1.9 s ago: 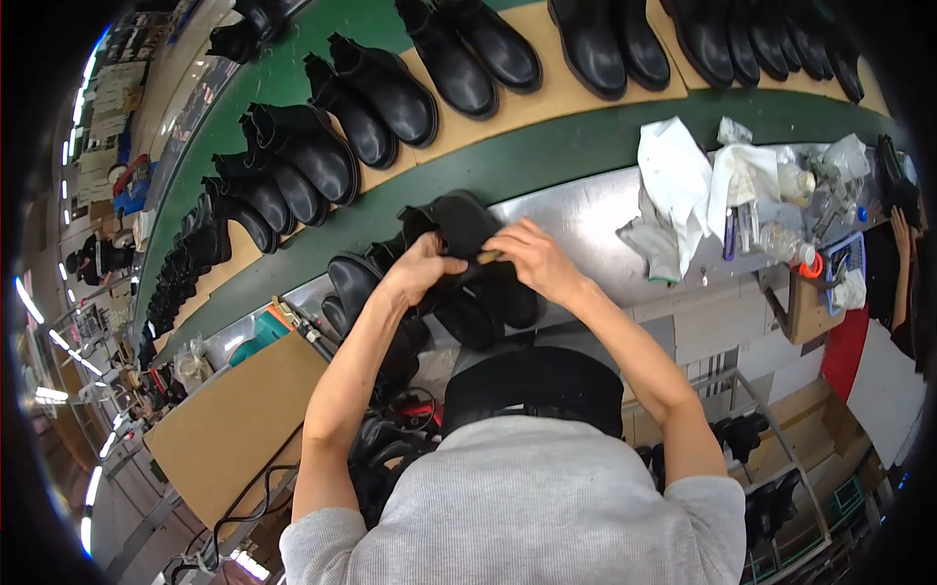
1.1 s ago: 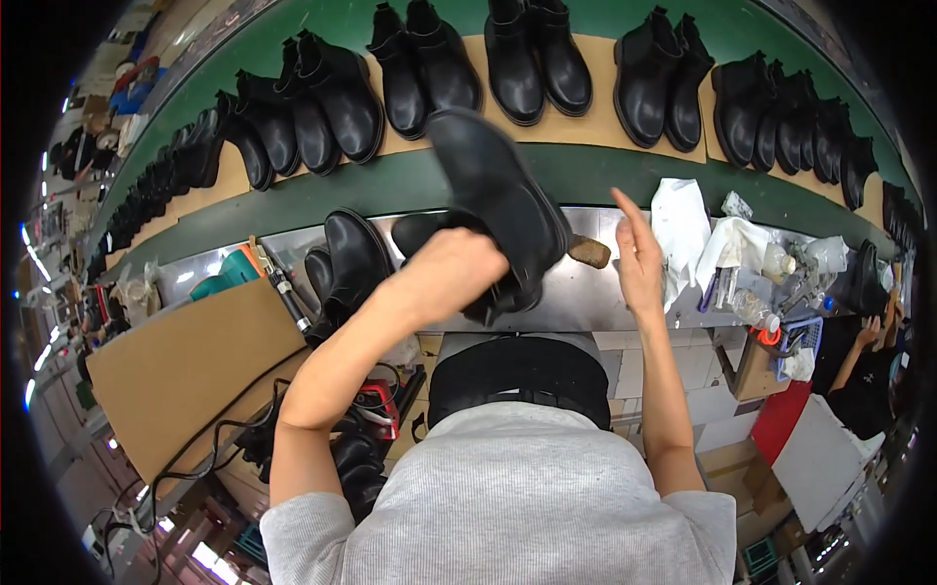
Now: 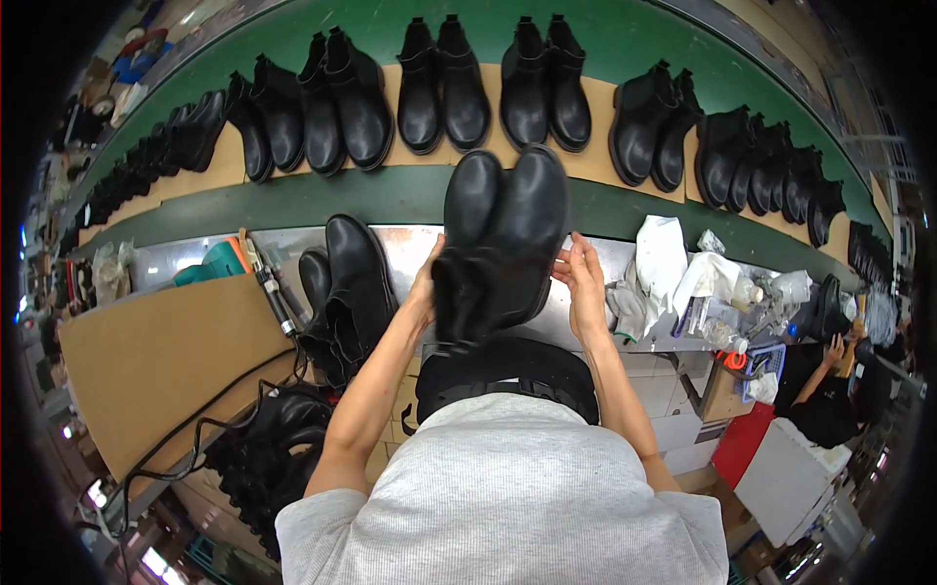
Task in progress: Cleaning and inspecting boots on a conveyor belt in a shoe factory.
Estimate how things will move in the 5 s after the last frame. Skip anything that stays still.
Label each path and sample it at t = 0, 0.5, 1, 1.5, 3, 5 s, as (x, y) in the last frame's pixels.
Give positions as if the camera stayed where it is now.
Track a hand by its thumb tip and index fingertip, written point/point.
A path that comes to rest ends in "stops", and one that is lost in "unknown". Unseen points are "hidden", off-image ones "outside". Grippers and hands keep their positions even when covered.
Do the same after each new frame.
black ankle boot: (466, 234) (473, 237) (460, 254) (459, 227) (743, 200) (389, 273)
black ankle boot: (524, 241) (545, 243) (570, 263) (538, 273) (592, 353) (546, 260)
left hand: (446, 238)/(474, 244) (468, 247)/(482, 223) (446, 317)/(482, 297) (539, 180)/(584, 176) (738, 200)/(750, 229) (418, 265)/(433, 265)
right hand: (575, 247)/(568, 235) (580, 238)/(562, 231) (560, 249)/(520, 272) (556, 247)/(534, 254) (742, 312)/(790, 304) (537, 274)/(526, 252)

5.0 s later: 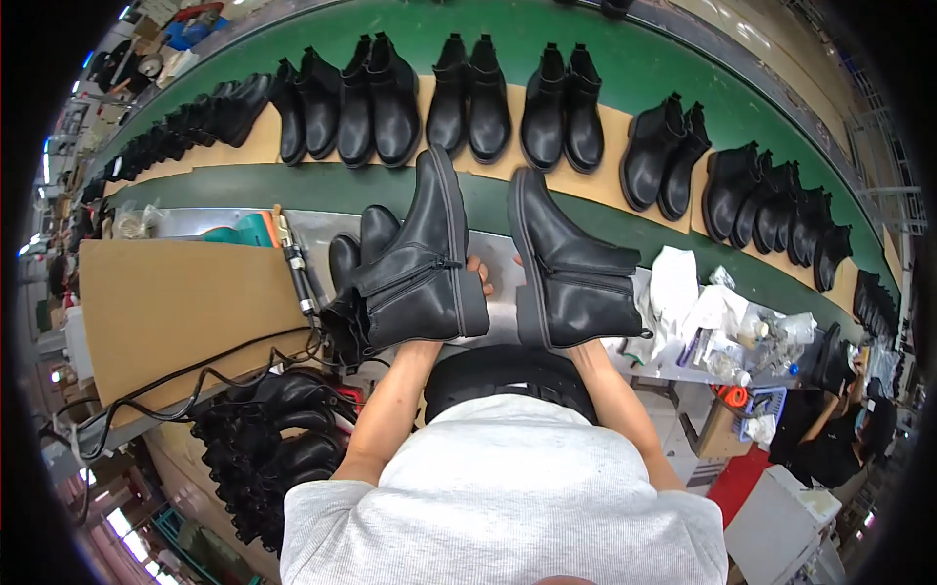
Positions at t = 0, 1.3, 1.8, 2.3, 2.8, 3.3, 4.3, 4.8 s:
black ankle boot: (422, 263) (516, 174) (481, 267) (498, 259) (465, 268) (462, 285) (531, 210) (494, 226)
black ankle boot: (568, 275) (572, 188) (520, 278) (538, 289) (599, 290) (605, 305) (589, 239) (549, 240)
left hand: (450, 261)/(463, 263) (479, 199)/(506, 208) (457, 264)/(465, 262) (513, 246)/(478, 201) (464, 222)/(498, 204) (480, 222)/(492, 201) (488, 215)/(486, 227) (457, 219)/(466, 205)
right hand: (558, 287)/(550, 266) (601, 214)/(577, 220) (528, 268)/(534, 280) (518, 251)/(574, 215) (588, 251)/(562, 221) (605, 242)/(591, 222) (576, 238)/(553, 236) (570, 252)/(577, 229)

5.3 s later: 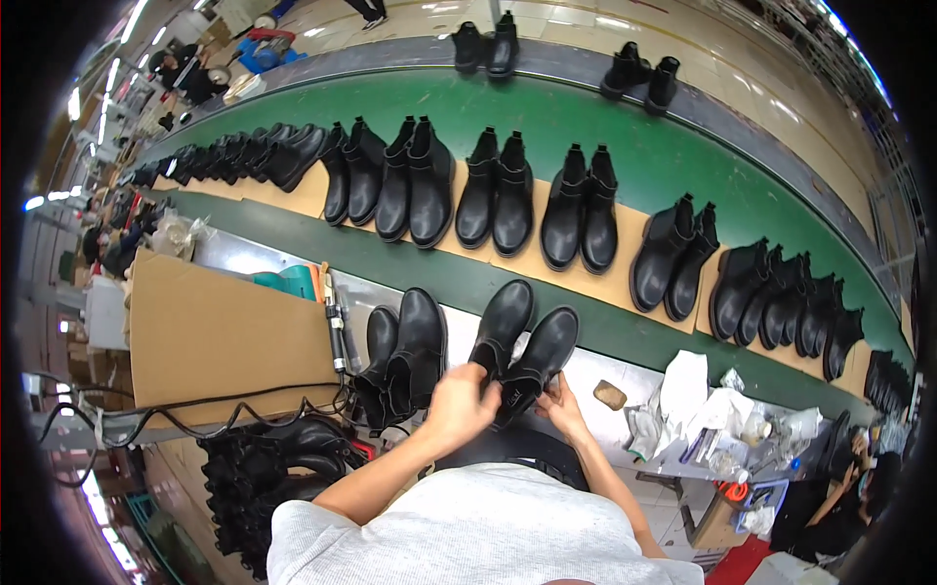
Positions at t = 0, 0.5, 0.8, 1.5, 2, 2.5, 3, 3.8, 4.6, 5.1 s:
black ankle boot: (498, 336) (345, 170) (252, 106) (321, 133) (323, 123) (326, 105) (305, 122) (325, 150) (318, 165) (318, 165)
black ankle boot: (537, 363) (396, 167) (282, 103) (340, 142) (347, 136) (360, 125) (325, 119) (342, 156) (338, 169) (338, 169)
black ankle boot: (335, 175) (335, 175) (335, 175) (335, 175) (394, 239) (493, 343) (508, 372) (508, 372) (510, 373) (526, 343)
black ankle boot: (363, 173) (363, 173) (363, 173) (363, 173) (430, 217) (538, 295) (564, 356) (564, 360) (552, 378) (575, 356)
left hand: (494, 383)/(482, 373) (340, 209)/(334, 209) (268, 136)/(268, 141) (321, 143)/(319, 139) (321, 174)/(318, 162) (506, 336)/(509, 333) (355, 130)/(341, 121) (320, 169)/(302, 136) (471, 357)/(499, 379) (480, 331)/(511, 339)
right hand: (538, 394)/(562, 368) (558, 406)/(564, 367) (557, 437)/(566, 390) (569, 426)/(569, 397) (544, 426)/(551, 384) (585, 289)/(583, 269) (568, 354)/(569, 340) (583, 350)/(572, 343) (576, 370)/(573, 365) (600, 362)/(585, 352)

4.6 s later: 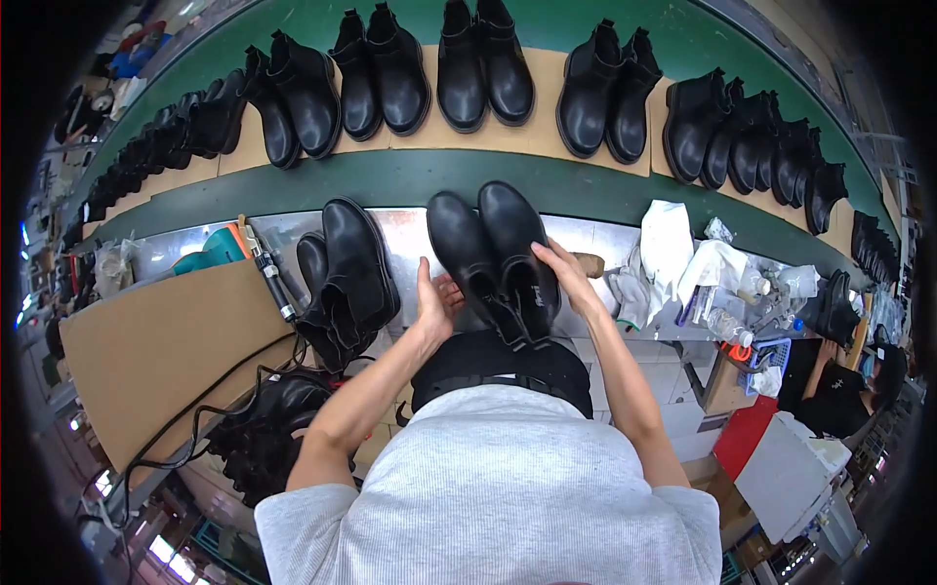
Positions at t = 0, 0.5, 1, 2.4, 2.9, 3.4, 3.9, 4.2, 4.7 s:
black ankle boot: (468, 263) (473, 226) (454, 215) (479, 143) (470, 245) (455, 251) (436, 277) (428, 270) (452, 245)
black ankle boot: (520, 256) (539, 228) (525, 218) (541, 137) (534, 244) (536, 252) (592, 277) (585, 265) (489, 242)
left hand: (423, 256)/(462, 271) (417, 226)/(459, 225) (431, 208)/(484, 207) (439, 172)/(466, 183) (446, 238)/(464, 240) (464, 222)/(431, 196) (445, 209)/(469, 173) (426, 209)/(452, 175) (424, 253)/(421, 254)
right hand: (544, 243)/(540, 237) (569, 231)/(549, 221) (567, 215)/(568, 192) (582, 161)/(558, 176) (565, 234)/(542, 239) (527, 228)/(565, 184) (592, 225)/(552, 192) (599, 215)/(567, 185) (513, 228)/(520, 238)

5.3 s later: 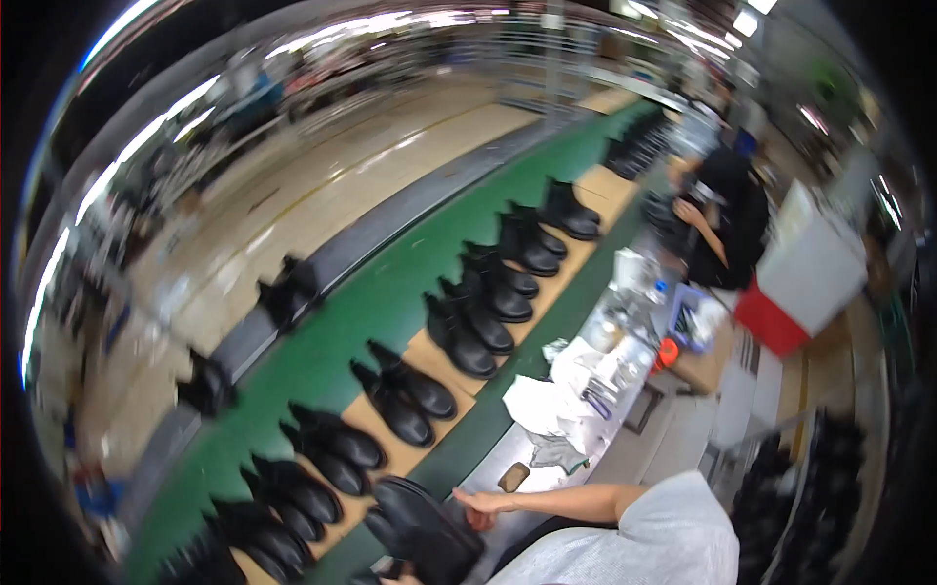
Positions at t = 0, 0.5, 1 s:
black ankle boot: (403, 538) (165, 579) (217, 519)
black ankle boot: (435, 529) (167, 547) (241, 512)
left hand: (404, 557)/(385, 551) (200, 578)/(200, 580) (229, 532)/(223, 528)
right hand: (457, 492)/(476, 524) (478, 491)/(504, 518) (493, 485)/(525, 511)

